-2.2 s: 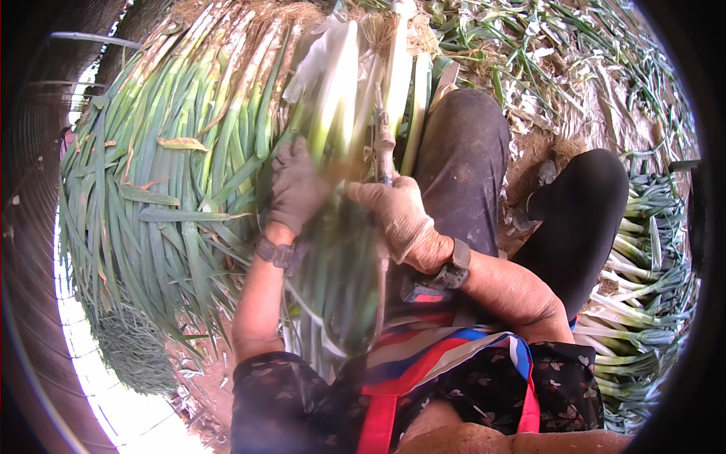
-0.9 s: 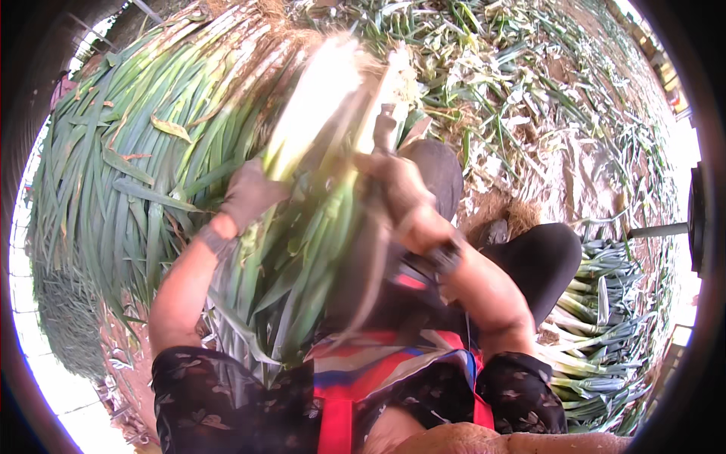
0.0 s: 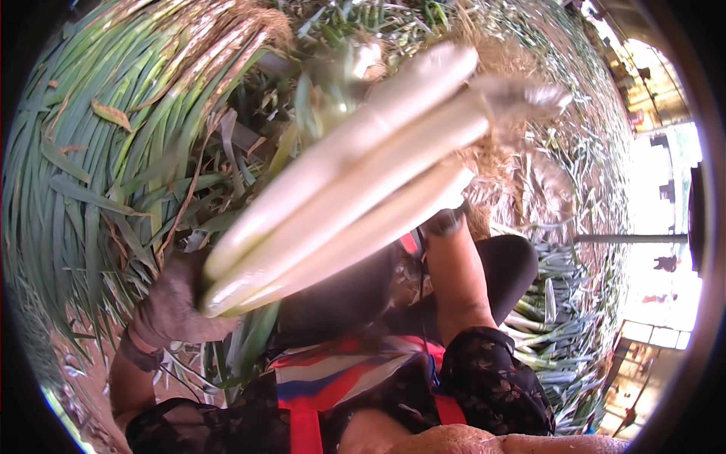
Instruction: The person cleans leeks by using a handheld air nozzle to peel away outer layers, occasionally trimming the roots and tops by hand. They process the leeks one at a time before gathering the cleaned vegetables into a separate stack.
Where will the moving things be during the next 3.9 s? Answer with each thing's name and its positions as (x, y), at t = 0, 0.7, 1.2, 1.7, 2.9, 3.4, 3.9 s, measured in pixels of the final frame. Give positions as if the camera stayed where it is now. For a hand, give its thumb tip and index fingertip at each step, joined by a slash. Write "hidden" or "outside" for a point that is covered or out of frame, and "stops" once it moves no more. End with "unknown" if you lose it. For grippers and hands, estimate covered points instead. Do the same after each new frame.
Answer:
bunch of peeled leeks: (284, 250) (254, 281) (308, 246) (598, 377) hidden hidden hidden
bunch of peeled leeks: (312, 119) (312, 119) (312, 119) (312, 119) (280, 187) (288, 193) (279, 191)
left hand: (246, 295)/(250, 266) (230, 323)/(223, 307) (256, 321)/(254, 292) (205, 92)/(204, 72) (281, 208)/(287, 192) (288, 204)/(297, 193) (293, 209)/(302, 214)
right hand: (390, 165)/(393, 141) outside (270, 269)/(267, 252) (621, 370)/(621, 372) (513, 246)/(525, 224) (392, 137)/(400, 116) (350, 91)/(360, 83)

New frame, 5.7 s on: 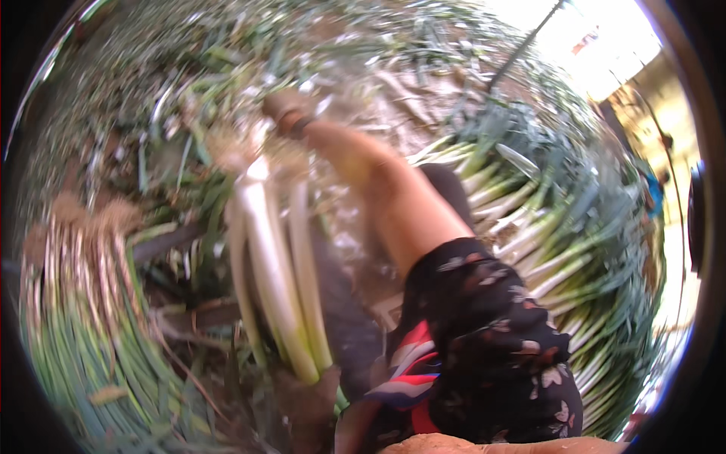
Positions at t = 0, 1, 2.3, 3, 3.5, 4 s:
bunch of peeled leeks: (293, 323) (318, 321) (332, 345) (334, 322) (347, 336) (342, 336)
left hand: (325, 366)/(296, 358) (347, 352)/(304, 335) (360, 368)/(294, 342) (356, 346)/(287, 348) (316, 373)/(299, 361) (368, 364)/(299, 356)
right hand: (271, 114)/(273, 113) (336, 66)/(321, 57) (355, 121)/(352, 97) (357, 144)/(353, 125) (339, 121)/(329, 105) (300, 179)/(294, 166)

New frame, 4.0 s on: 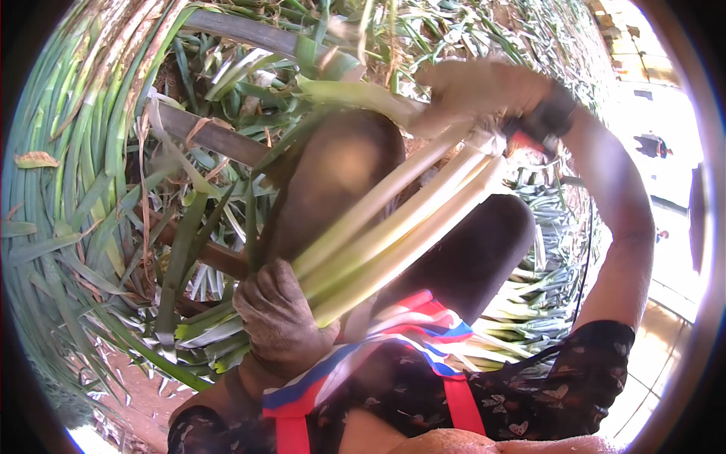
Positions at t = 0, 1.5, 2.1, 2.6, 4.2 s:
bunch of peeled leeks: (346, 267) (356, 248) (355, 259) (345, 268) (565, 387)
left hand: (336, 306)/(282, 254) (305, 273)/(282, 249) (341, 302)/(284, 249) (346, 298)/(296, 237) (607, 401)/(623, 426)
right hand: (433, 95)/(429, 80) (479, 91)/(481, 91) (538, 18)/(549, 16) (592, 73)/(598, 70) (543, 399)/(541, 404)

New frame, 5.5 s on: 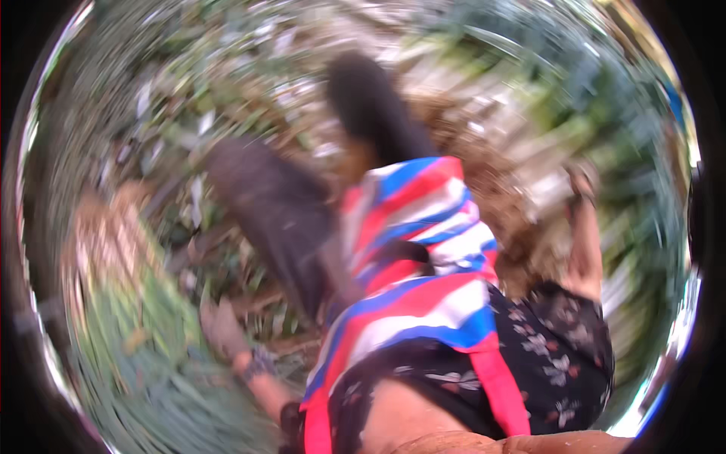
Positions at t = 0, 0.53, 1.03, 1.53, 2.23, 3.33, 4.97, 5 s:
air nozzle with hose: hidden hidden hidden (201, 149) (224, 271) (225, 265) (229, 264) (231, 265)
single leek: hidden (166, 286) (164, 278) (187, 274) (182, 316) (198, 265) (195, 237) (195, 235)
left hand: (225, 297)/(213, 295) (166, 305)/(137, 315) (173, 293)/(157, 304) (203, 258)/(192, 269) (261, 308)/(253, 298) (225, 277)/(220, 287) (207, 250)/(213, 250) (204, 246)/(212, 247)
right hand: (565, 166)/(564, 166) (369, 183)/(343, 173) (345, 190)/(342, 192) (234, 178)/(225, 173) (237, 305)/(240, 304) (243, 303)/(247, 299) (241, 300)/(240, 290) (245, 303)/(243, 294)

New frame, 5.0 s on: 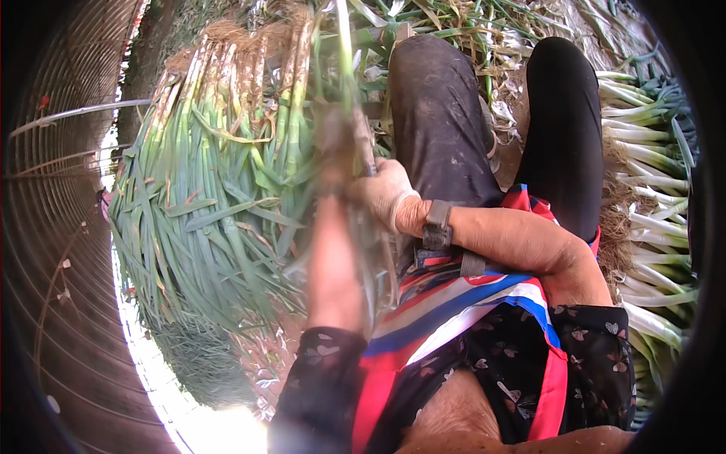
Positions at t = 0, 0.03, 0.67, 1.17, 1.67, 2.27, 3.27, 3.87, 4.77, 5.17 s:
air nozzle with hose: (363, 142) (364, 144) (352, 141) (357, 138) (340, 166) (346, 144) (338, 146) (385, 117) (317, 183) (326, 176)
single leek: (348, 96) (349, 95) (310, 132) (310, 132) (310, 132) (310, 132) (310, 132) (363, 119) (364, 142) (364, 142)
single leek: hidden hidden (285, 131) (285, 131) (285, 131) (314, 149) (315, 156) (327, 113) (334, 111) (334, 111)
single leek: hidden hidden hidden hidden (265, 134) (265, 134) (265, 134) (265, 134) (283, 146) (291, 140)
left hand: (344, 114)/(349, 118) (342, 109)/(349, 114) (376, 245)/(367, 246) (158, 166)/(160, 150) (311, 145)/(291, 141) (345, 189)/(335, 181) (324, 205)/(343, 198) (362, 138)/(361, 131) (300, 153)/(283, 155) (306, 149)/(288, 144)
right hand: (352, 181)/(355, 172) (353, 187)/(356, 177) (348, 188)/(355, 190) (347, 181)/(351, 169) (348, 211)/(358, 205) (336, 185)/(348, 182) (330, 179)/(333, 182) (355, 163)/(363, 156) (331, 230)/(334, 220) (323, 212)/(333, 209)

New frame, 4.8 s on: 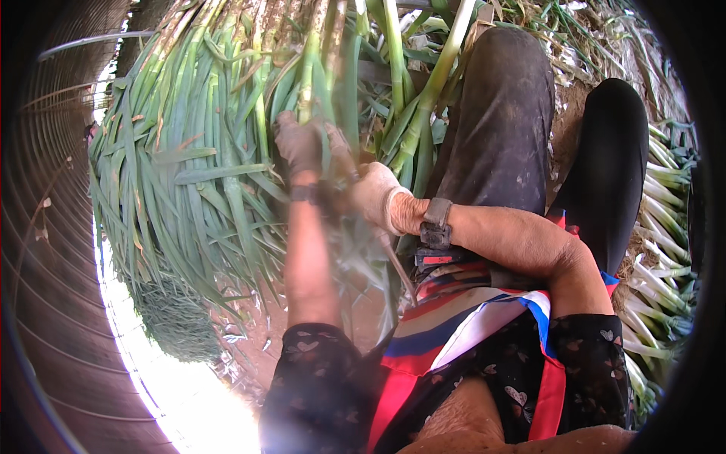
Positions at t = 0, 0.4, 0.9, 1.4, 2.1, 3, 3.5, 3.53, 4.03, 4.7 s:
air nozzle with hose: (340, 153) (354, 148) (351, 153) (358, 127) (325, 51) (366, 150) (372, 135) (373, 136) (418, 64) (372, 137)
single leek: (305, 102) (321, 97) (323, 93) (339, 102) (343, 142) (330, 149) (375, 180) (378, 187) (445, 87) (445, 118)
single leek: hidden hidden hidden hidden hidden hidden hidden hidden (332, 100) (315, 86)
left hand: (318, 112)/(296, 111) (327, 110)/(306, 100) (325, 106)/(320, 103) (350, 117)/(336, 115) (362, 170)/(335, 150) (337, 162)/(346, 150) (390, 238)/(385, 218) (393, 238)/(387, 216) (429, 154)/(426, 132) (329, 104)/(310, 97)
right hand: (350, 212)/(353, 199) (345, 191)/(354, 187) (344, 193)/(356, 188) (345, 174)/(356, 172) (323, 99)/(336, 103) (366, 208)/(375, 195) (367, 190)/(379, 187) (366, 187)/(382, 186) (390, 113)/(396, 107) (368, 190)/(379, 188)

